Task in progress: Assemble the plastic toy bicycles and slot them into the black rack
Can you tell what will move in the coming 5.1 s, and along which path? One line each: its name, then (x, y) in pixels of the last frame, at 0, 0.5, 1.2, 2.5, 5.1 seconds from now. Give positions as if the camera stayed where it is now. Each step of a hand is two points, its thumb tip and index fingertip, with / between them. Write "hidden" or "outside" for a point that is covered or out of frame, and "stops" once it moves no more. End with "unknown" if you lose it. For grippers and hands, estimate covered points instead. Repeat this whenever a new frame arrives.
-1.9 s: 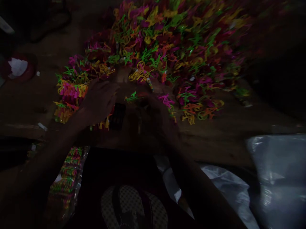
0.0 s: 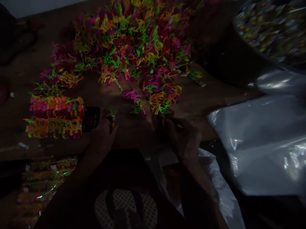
green toy bicycle frame with dark wrapped stick: (164, 112) (177, 112) (190, 105) (184, 110) (184, 110)
green toy bicycle frame with yellow stick: (112, 116) (132, 112) (160, 124) (164, 122) (164, 122)
left hand: (115, 127)/(111, 128) (124, 126)/(121, 125) (158, 126)/(153, 123) (133, 114)/(131, 111) unknown
right hand: (166, 120)/(165, 120) (172, 121)/(171, 122) (183, 110)/(179, 107) (176, 131)/(176, 133) unknown

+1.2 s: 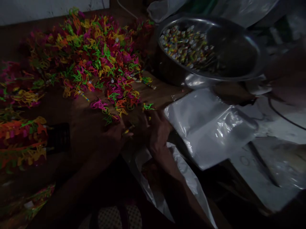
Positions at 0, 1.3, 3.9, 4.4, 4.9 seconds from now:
pink and yellow toy bicycle piece: hidden (101, 121) hidden hidden (39, 183)
left hand: (127, 132)/(124, 130) (101, 127)/(100, 123) unknown
right hand: (142, 114)/(140, 112) (139, 135)/(141, 136) unknown

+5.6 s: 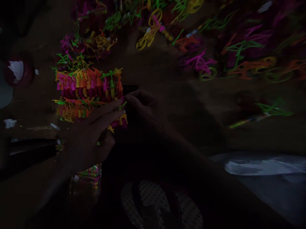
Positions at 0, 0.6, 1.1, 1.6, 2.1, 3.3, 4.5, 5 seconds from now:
pink and yellow toy bicycle piece: (109, 129) (111, 125) (64, 60) hidden hidden hidden (114, 81) (114, 82)
yellow toy bicycle: (148, 35) (148, 35) (148, 35) (148, 35) (148, 35) (148, 35) (131, 78) (127, 78)
left hand: (107, 132)/(128, 113) (106, 128)/(125, 111) (76, 71)/(88, 50) (62, 31)/(64, 9) unknown
right hand: (124, 95)/(124, 102) (138, 96)/(129, 103) unknown

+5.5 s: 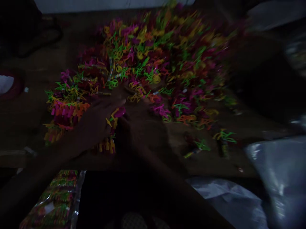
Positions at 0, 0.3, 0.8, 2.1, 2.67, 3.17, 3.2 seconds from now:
pink and yellow toy bicycle piece: (115, 115) (117, 117) (108, 110) (116, 115) (120, 118) (122, 138) (122, 138)
yellow and orange toy bicycle: (139, 94) (139, 94) hidden (122, 138) (117, 141) hidden hidden
left hand: (107, 120)/(125, 104) (107, 123)/(123, 109) (115, 108)/(123, 102) (110, 119)/(127, 108) (118, 123)/(132, 113) (119, 137)/(129, 120) (119, 137)/(128, 121)
right hand: (113, 123)/(107, 119) (125, 109)/(119, 108) (124, 85)/(126, 84) (121, 144)/(115, 143) (118, 144)/(111, 140) (147, 107)/(139, 104) (148, 101)/(142, 99)

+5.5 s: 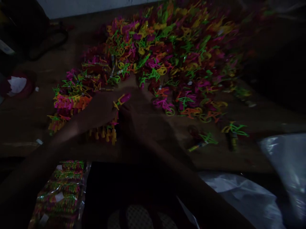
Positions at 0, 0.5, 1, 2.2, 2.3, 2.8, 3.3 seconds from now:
pink and yellow toy bicycle piece: (121, 101) (125, 104) (125, 106) (119, 94) (119, 104) stops
green toy bicycle with yellow wheels: hidden hidden hidden (133, 117) (132, 117) (136, 126) (133, 128)
left hand: (120, 103)/(128, 101) (114, 108)/(124, 101) (112, 109)/(119, 107) (121, 98)/(126, 98) (119, 104)/(128, 97) (117, 108)/(125, 101) (116, 108)/(125, 100)
right hand: (116, 114)/(110, 110) (116, 117)/(106, 111) (119, 73)/(115, 75) (143, 123)/(137, 119) (141, 124)/(135, 120) (131, 133)/(127, 136) (130, 134)/(125, 136)

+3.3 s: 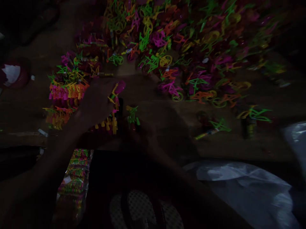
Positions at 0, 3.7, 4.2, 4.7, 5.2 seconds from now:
pink and yellow toy bicycle piece: (117, 91) (119, 93) (112, 94) (114, 93) (112, 99)
green toy bicycle with yellow wheels: (132, 116) (118, 120) stops
orange toy bicycle frame with stick: hidden (151, 95) (145, 110) (139, 102) (135, 110)
left hand: (113, 95)/(122, 86) (109, 99)/(122, 87) (106, 98)/(118, 86) (108, 97)/(121, 86) (114, 97)/(123, 89)
right hand: (128, 123)/(123, 125) (151, 85)/(147, 88) (149, 88)/(146, 90) (153, 98)/(153, 97) (152, 115)/(143, 107)

